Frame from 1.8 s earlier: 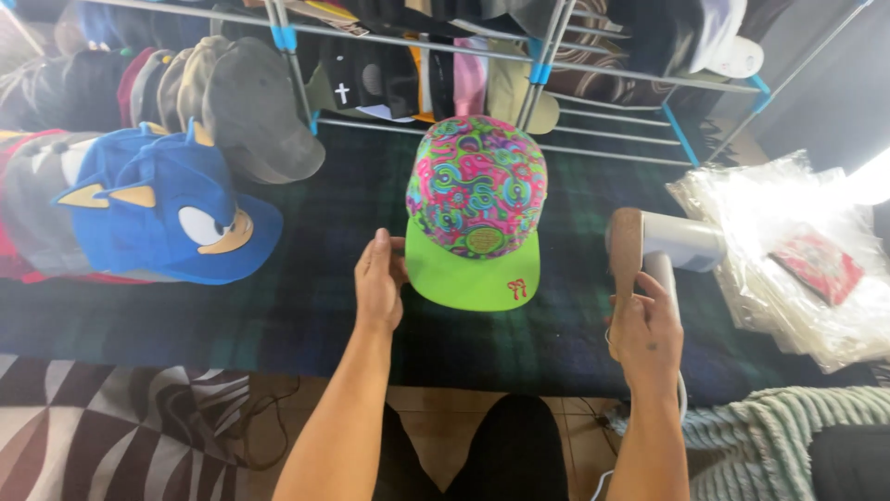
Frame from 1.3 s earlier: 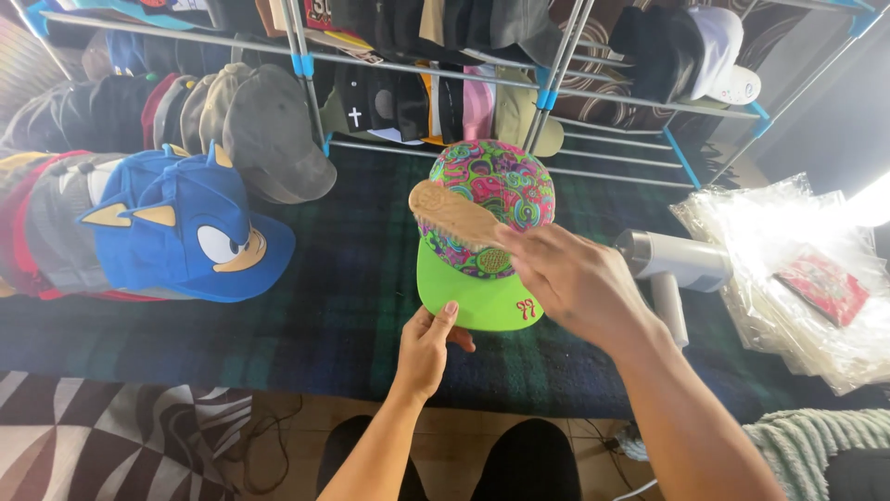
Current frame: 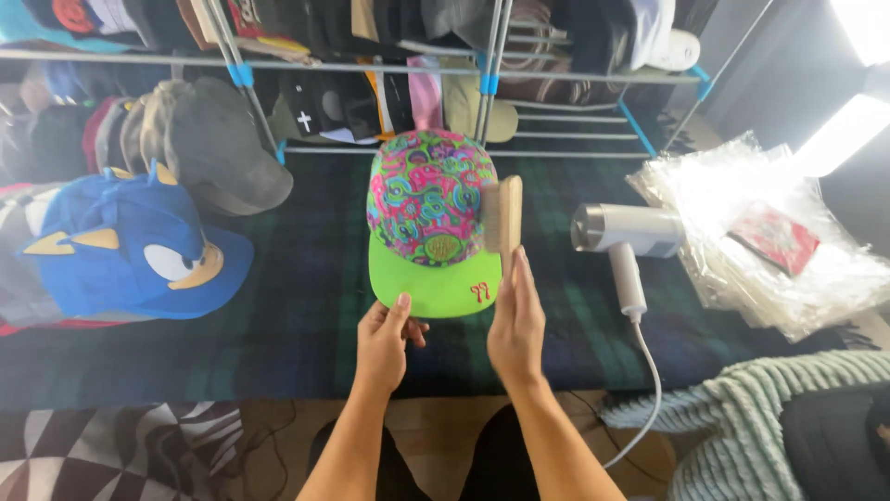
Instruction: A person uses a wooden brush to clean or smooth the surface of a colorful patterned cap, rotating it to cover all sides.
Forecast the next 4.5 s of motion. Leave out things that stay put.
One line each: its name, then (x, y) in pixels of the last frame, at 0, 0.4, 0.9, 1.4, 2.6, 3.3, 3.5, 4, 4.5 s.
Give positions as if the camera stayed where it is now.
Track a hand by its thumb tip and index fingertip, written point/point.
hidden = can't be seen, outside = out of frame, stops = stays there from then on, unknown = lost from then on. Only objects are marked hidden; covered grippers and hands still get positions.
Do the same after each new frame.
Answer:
wooden brush: (509, 244) (508, 259) (512, 228) (501, 222) (511, 252) (465, 203) (371, 164) (353, 247) (420, 187)
colorful patterned cap with green brim: (432, 223) (434, 225) (432, 221) (430, 217) (429, 218) (405, 214) (425, 221) (413, 220) (421, 218)
left hand: (402, 297)/(412, 312) (405, 300)/(415, 308) (407, 300)/(413, 311) (402, 294)/(408, 304) (404, 292)/(413, 303) (452, 230)/(439, 178) (358, 195)/(347, 155) (343, 253)/(337, 246) (409, 212)/(396, 176)
right hand: (504, 285)/(515, 253) (513, 280)/(509, 272) (517, 241)/(507, 239) (506, 230)/(504, 220) (509, 290)/(518, 267) (509, 192)/(511, 186) (493, 178)/(504, 178) (484, 211)/(481, 189) (485, 204)/(478, 186)

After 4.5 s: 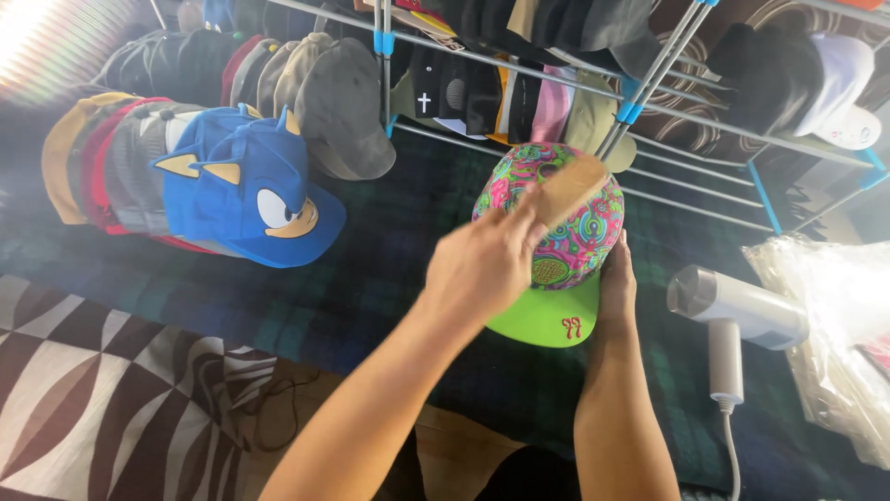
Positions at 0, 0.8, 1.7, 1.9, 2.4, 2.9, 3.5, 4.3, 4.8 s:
wooden brush: (553, 205) (532, 240) (462, 251) (432, 209) (445, 238) (492, 289) (653, 186) (512, 310) (649, 302)
left hand: (539, 229)/(534, 187) (499, 260)/(514, 239) (444, 249)/(454, 242) (432, 224)/(429, 202) (427, 237)/(440, 233) (517, 318)/(481, 296) (485, 304)/(458, 274) (480, 306)/(472, 279) (479, 305)/(482, 297)
right hand: (617, 241)/(606, 217) (606, 233)/(597, 218) (620, 245)/(591, 231) (618, 237)/(594, 224) (603, 236)/(587, 224) (515, 367)/(519, 313) (664, 216)/(673, 197) (536, 341)/(541, 326) (669, 333)/(663, 313)

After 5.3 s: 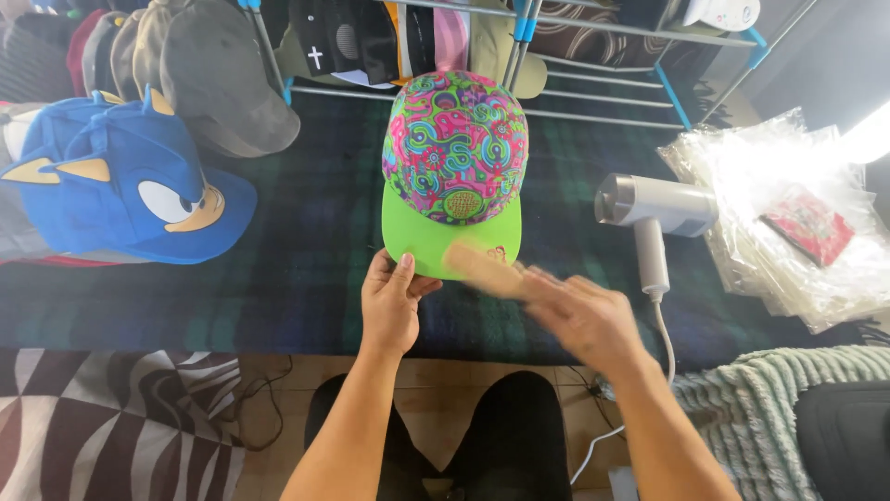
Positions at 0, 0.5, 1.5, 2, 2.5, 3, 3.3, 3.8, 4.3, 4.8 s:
wooden brush: (508, 281) (595, 224) (425, 226) (444, 223) (489, 263) (521, 250) (481, 252) (490, 251) (532, 219) (501, 170)
left hand: (404, 256)/(407, 249) (408, 256)/(407, 249) (317, 273)/(394, 235) (315, 272)/(395, 240) (324, 269)/(392, 240) (396, 260)/(408, 249) (396, 259)/(409, 250) (396, 259)/(408, 253) (397, 260)/(408, 259) (399, 263)/(409, 261)
right hand: (527, 301)/(525, 277) (605, 258)/(614, 236) (437, 253)/(436, 220) (464, 249)/(463, 225) (510, 287)/(511, 268) (540, 274)/(543, 263) (507, 264)/(515, 262) (522, 256)/(514, 239) (526, 254)/(524, 245) (527, 209)/(523, 182)

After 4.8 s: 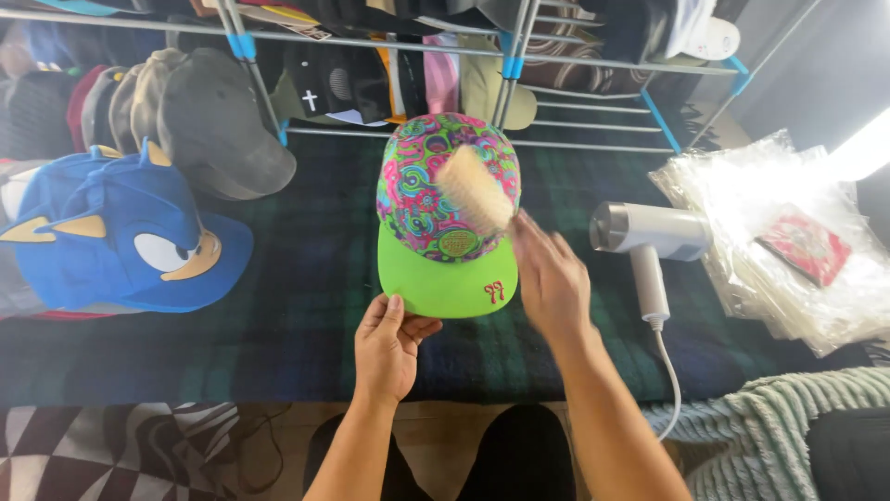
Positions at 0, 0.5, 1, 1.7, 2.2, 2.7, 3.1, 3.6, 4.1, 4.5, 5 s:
wooden brush: (492, 209) (535, 216) (508, 215) (446, 273) (382, 255) (385, 225) (352, 235) (360, 162) (406, 103) (403, 98) (356, 156)
left hand: (394, 300)/(404, 298) (395, 296)/(404, 295) (398, 298)/(410, 297) (452, 293)/(451, 275) (381, 265)/(360, 257) (378, 239)/(374, 233) (339, 247)/(351, 268) (364, 195)/(345, 167) (384, 108)/(385, 107) (385, 119)/(386, 109) (352, 185)/(350, 200)
right hand: (519, 247)/(514, 220) (540, 241)/(540, 223) (522, 257)/(523, 229) (464, 344)/(456, 313) (552, 218)/(547, 206) (514, 200)/(508, 178) (512, 205)/(508, 183) (510, 208)/(508, 186) (507, 210)/(509, 189) (505, 221)/(514, 195) (485, 248)/(499, 186)

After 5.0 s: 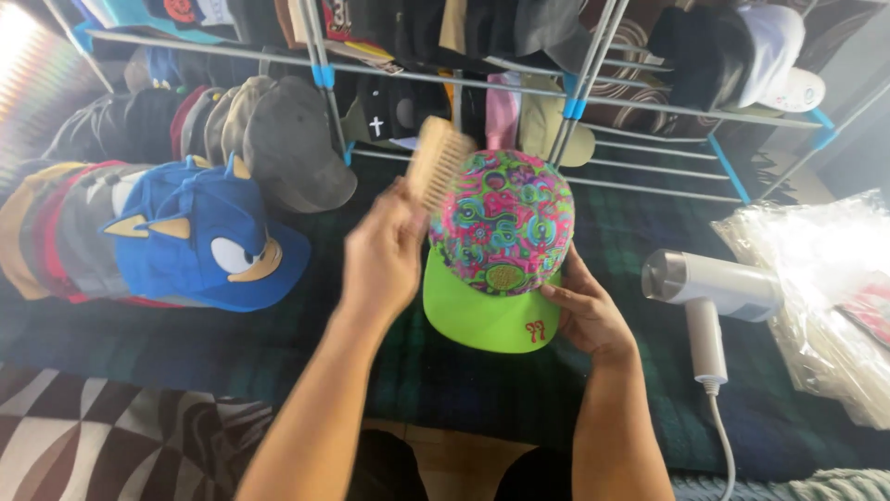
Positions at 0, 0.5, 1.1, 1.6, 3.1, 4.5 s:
wooden brush: (424, 184) (411, 252) (418, 232) (376, 252) (592, 243) (490, 302)
left hand: (416, 211)/(412, 224) (409, 266)/(403, 258) (416, 245)/(411, 246) (378, 270)/(354, 252) (450, 318)/(432, 294) (444, 321)/(429, 296)
right hand: (538, 285)/(558, 224) (543, 283)/(561, 226) (544, 283)/(561, 225) (547, 285)/(579, 247) (600, 284)/(602, 255) (507, 316)/(516, 312)

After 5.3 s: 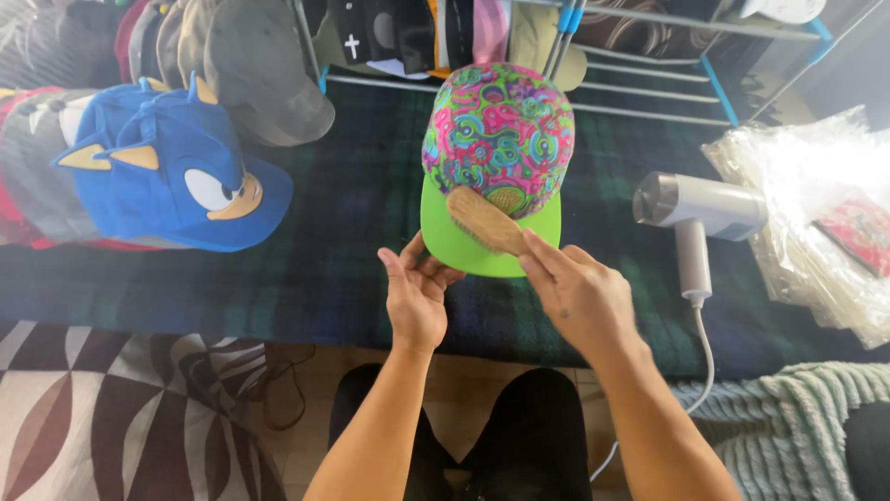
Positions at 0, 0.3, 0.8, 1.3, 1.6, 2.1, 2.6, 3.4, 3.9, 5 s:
wooden brush: (506, 235) (464, 240) (486, 253) (562, 252) (558, 284) (589, 203) (624, 163) (586, 164) stops
colorful patterned cap with green brim: (495, 168) (494, 166) (497, 168) (494, 166) (494, 167) (492, 168) (495, 170) (522, 86) (543, 178) (500, 132)
left hand: (378, 257)/(428, 227) (365, 264)/(426, 232) (350, 267)/(429, 243) (429, 253)/(431, 237) (435, 254)/(432, 236) (435, 256)/(432, 238) (437, 251)/(432, 234) (451, 184)/(432, 151) (538, 72)/outside (421, 90)/(427, 95)
right hand: (527, 264)/(525, 238) (486, 260)/(483, 243) (509, 273)/(515, 272) (587, 280)/(584, 260) (586, 311)/(580, 288) (601, 226)/(607, 203) (626, 184)/(632, 179) (602, 168)/(613, 137) (615, 137)/(624, 93) (587, 103)/(579, 107)

